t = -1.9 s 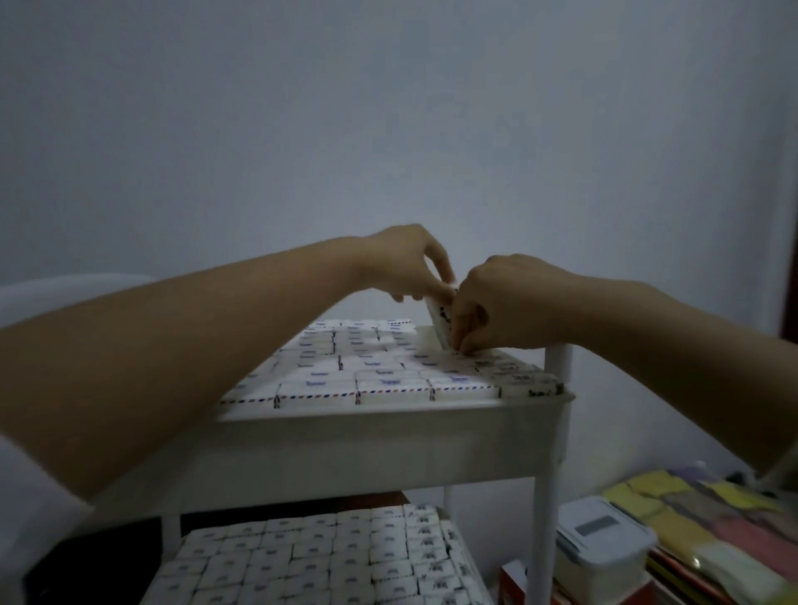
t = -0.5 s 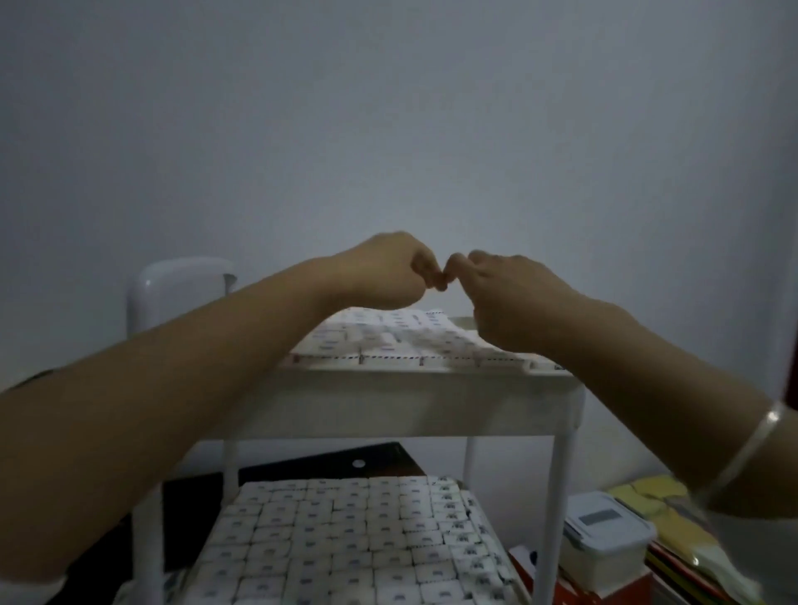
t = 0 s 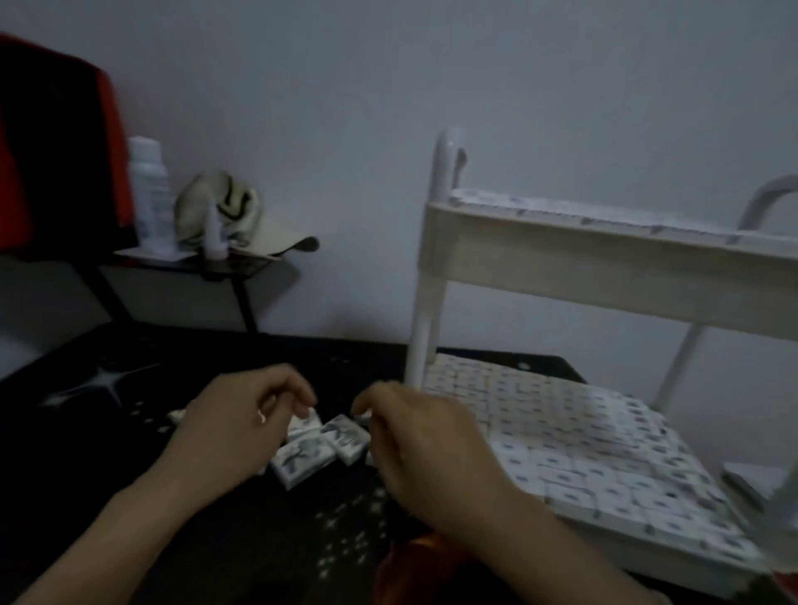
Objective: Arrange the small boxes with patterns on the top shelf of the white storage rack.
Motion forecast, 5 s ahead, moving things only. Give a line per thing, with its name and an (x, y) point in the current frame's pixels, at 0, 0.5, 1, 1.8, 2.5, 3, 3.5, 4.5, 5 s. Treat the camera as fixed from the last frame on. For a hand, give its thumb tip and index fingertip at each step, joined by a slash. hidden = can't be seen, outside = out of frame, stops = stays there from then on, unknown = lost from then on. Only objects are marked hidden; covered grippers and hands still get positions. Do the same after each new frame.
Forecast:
small white box with black lettering: (303, 459) (303, 459) (281, 509) (367, 474) (733, 206) (708, 145) (708, 182) hidden hidden
small white box with dark drawing: (345, 438) (345, 438) (336, 502) (462, 479) outside (747, 212) hidden hidden hidden
left hand: (283, 399)/(312, 407) (278, 496)/(284, 487) (290, 509)/(291, 457) (377, 481)/(397, 448) outside/(794, 195) (793, 137)/(710, 151) (741, 158)/(732, 160) (739, 230)/(740, 226) (748, 229)/(734, 233)
right hand: (369, 425)/(350, 404) (332, 483)/(330, 440) (317, 489)/(316, 438) (450, 499)/(456, 427) outside (780, 174)/(774, 171) (742, 234)/(720, 231) (756, 221)/(758, 208) (753, 223)/(773, 199)

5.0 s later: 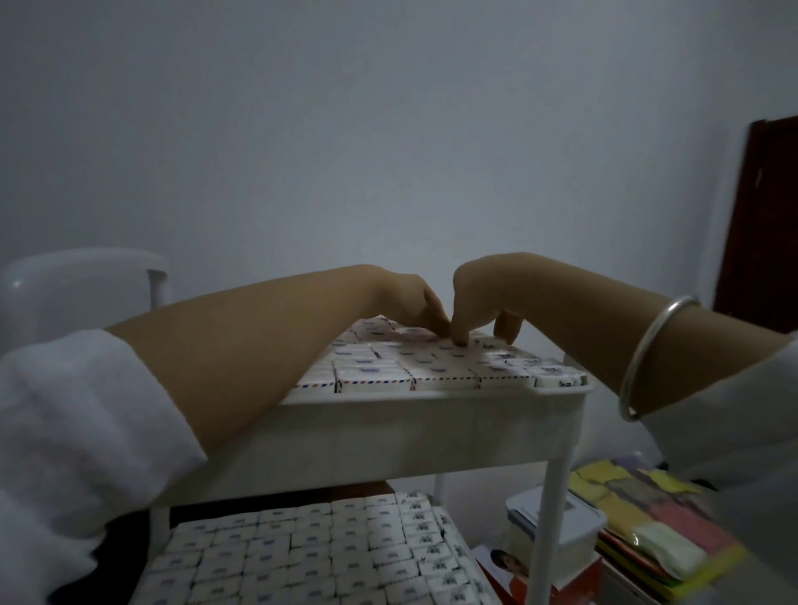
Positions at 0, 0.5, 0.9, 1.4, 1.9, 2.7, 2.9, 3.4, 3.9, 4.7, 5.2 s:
small box with brown and orange pattern: outside outside outside outside outside outside outside (291, 422) (383, 274) (428, 292) hidden
small white box with ink illustration: outside outside outside outside outside outside outside (446, 537) (459, 274) hidden hidden
left hand: (456, 332)/(450, 331) (422, 311)/(439, 304) (91, 381)/(124, 428) outside outside outside outside (291, 467)/(301, 418) (399, 250)/(390, 232) (441, 270)/(439, 264) (442, 324)/(445, 322)
right hand: (453, 333)/(465, 305) (470, 301)/(451, 272) (129, 600)/(144, 603) outside outside outside outside (476, 544)/(477, 480) (465, 252)/(466, 235) (441, 326)/(435, 311) (470, 280)/(446, 290)

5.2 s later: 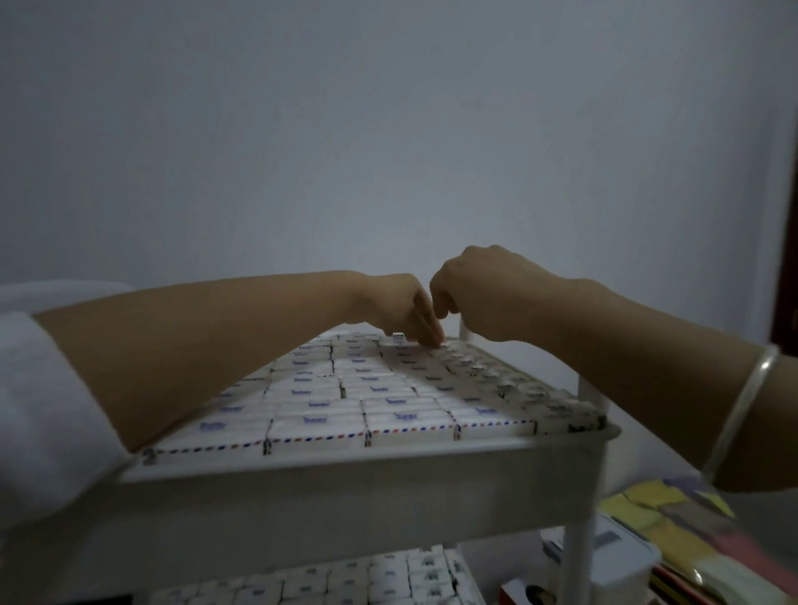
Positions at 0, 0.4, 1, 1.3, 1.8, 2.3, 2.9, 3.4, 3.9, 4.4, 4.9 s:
small box with dark flower pattern: outside outside outside outside outside outside hidden (300, 281) (345, 322) (392, 280) (424, 321)
small white box with tree drawing: outside outside outside outside outside outside hidden (448, 319) (442, 308) (434, 332) hidden
left hand: (441, 344)/(445, 341) (295, 288)/(309, 305) outside outside outside outside unknown
right hand: (466, 294)/(442, 306) (287, 342)/(304, 346) outside outside outside outside unknown

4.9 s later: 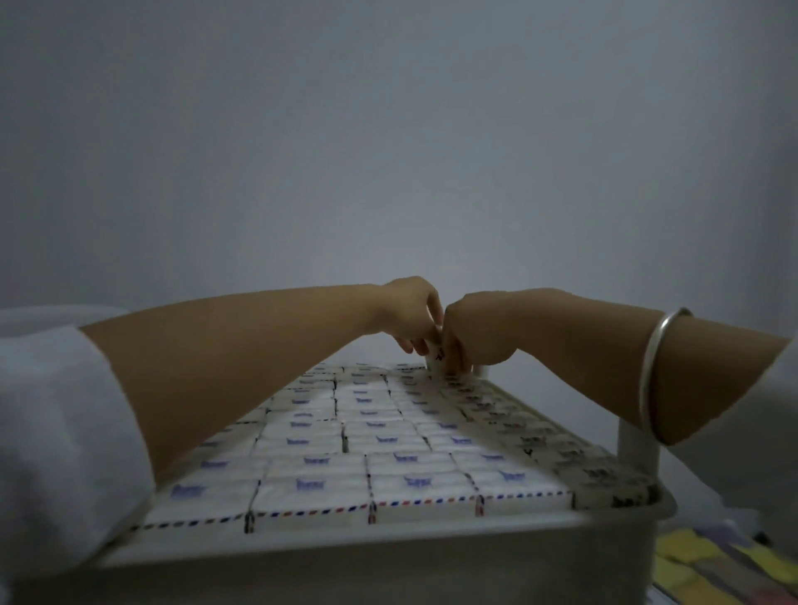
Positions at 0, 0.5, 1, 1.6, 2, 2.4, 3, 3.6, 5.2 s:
small box with blue flower and green leaves: outside outside outside outside outside outside outside hidden (436, 355)
left hand: (444, 337)/(439, 322) (452, 364)/(450, 358) (397, 329)/(392, 341) unknown
right hand: (455, 364)/(447, 362) (479, 316)/(456, 322) (430, 355)/(394, 368) unknown

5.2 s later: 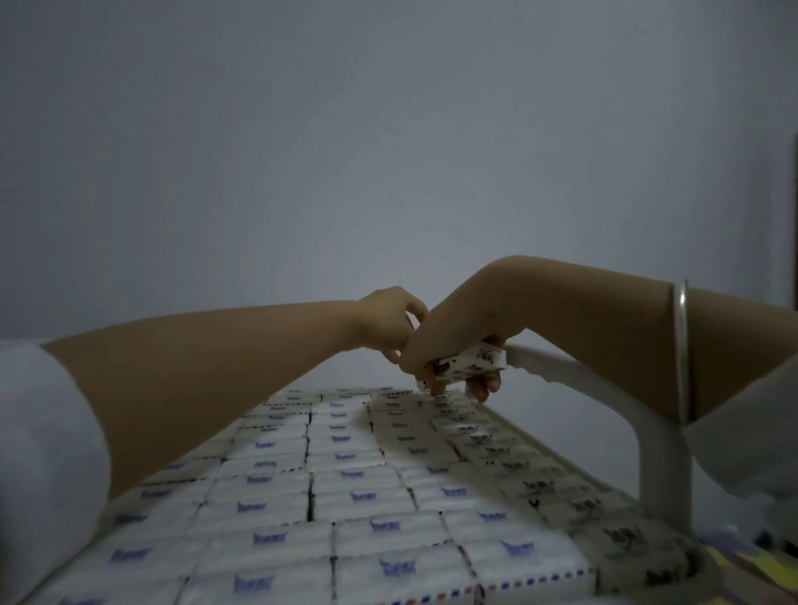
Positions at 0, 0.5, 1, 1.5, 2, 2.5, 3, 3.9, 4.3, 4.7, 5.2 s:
small box with blue flower and green leaves: (424, 378) (428, 378) (432, 379) (434, 398) hidden hidden hidden hidden hidden hidden hidden
small box with brown cartoon pattern: hidden hidden (466, 331) (478, 316) (486, 373) (478, 424) hidden hidden hidden hidden hidden

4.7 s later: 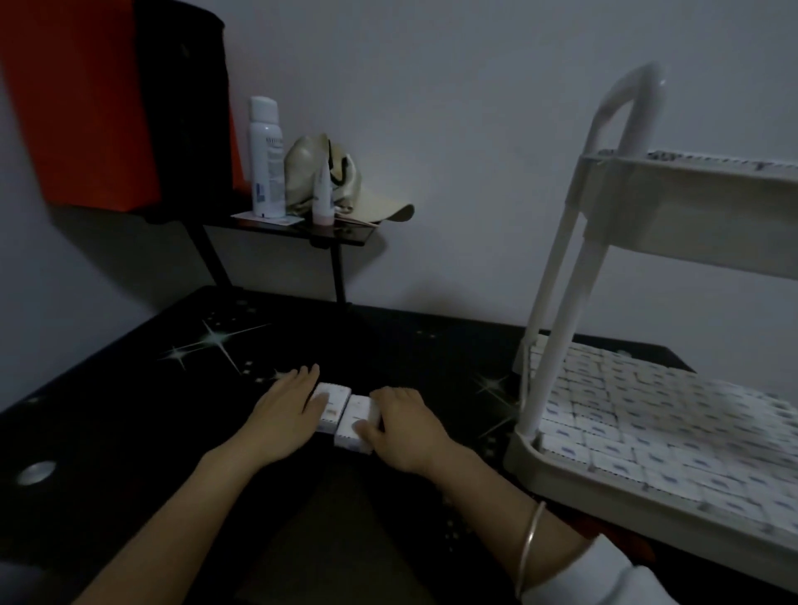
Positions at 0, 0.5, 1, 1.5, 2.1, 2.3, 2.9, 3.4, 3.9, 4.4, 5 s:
white box with striped border: (329, 407) (383, 386) outside outside outside outside outside outside outside outside outside
white box with striped border: (355, 423) (441, 424) outside outside outside outside outside hidden hidden hidden hidden
left hand: (326, 390)/(317, 360) (394, 401)/(398, 343) outside outside outside outside outside outside outside outside outside
right hand: (357, 421)/(370, 390) (437, 438)/(429, 392) outside outside outside outside outside outside outside outside outside

